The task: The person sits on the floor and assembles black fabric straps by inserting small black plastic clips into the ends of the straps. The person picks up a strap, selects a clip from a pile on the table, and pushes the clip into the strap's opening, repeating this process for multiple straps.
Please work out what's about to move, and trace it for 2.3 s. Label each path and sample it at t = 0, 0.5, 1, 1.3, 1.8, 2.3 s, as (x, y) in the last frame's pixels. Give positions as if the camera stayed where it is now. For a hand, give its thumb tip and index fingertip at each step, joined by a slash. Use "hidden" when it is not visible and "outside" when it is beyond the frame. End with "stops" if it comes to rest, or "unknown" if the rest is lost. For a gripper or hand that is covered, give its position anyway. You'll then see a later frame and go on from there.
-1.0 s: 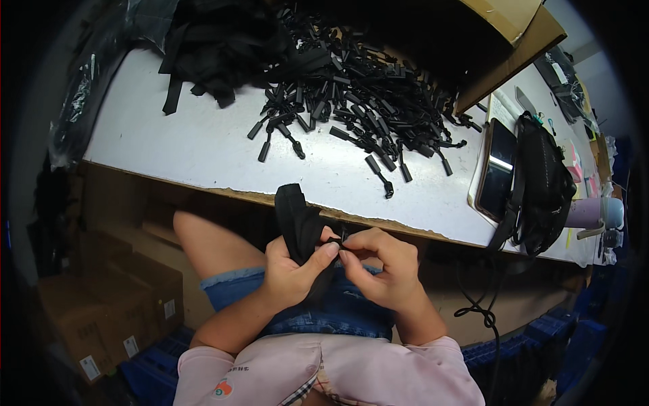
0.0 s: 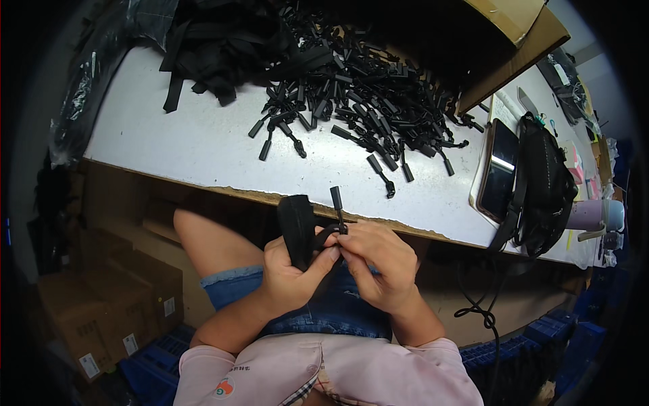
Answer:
bunch of black fabric straps: (299, 231) (287, 227) (290, 227) (286, 231) (284, 229) (298, 230)
black plastic clip with pull tab: (339, 210) (338, 226) (339, 228) (337, 231) (334, 235) (339, 235)
left hand: (334, 250)/(332, 236) (329, 253)/(329, 235) (329, 252)/(332, 236) (328, 253)/(332, 237) (330, 259)/(328, 247) (331, 259)/(329, 252)
right hand: (346, 248)/(346, 236) (341, 255)/(345, 250) (343, 254)/(346, 250) (336, 255)/(338, 253) (337, 255)/(342, 246) (338, 255)/(344, 248)

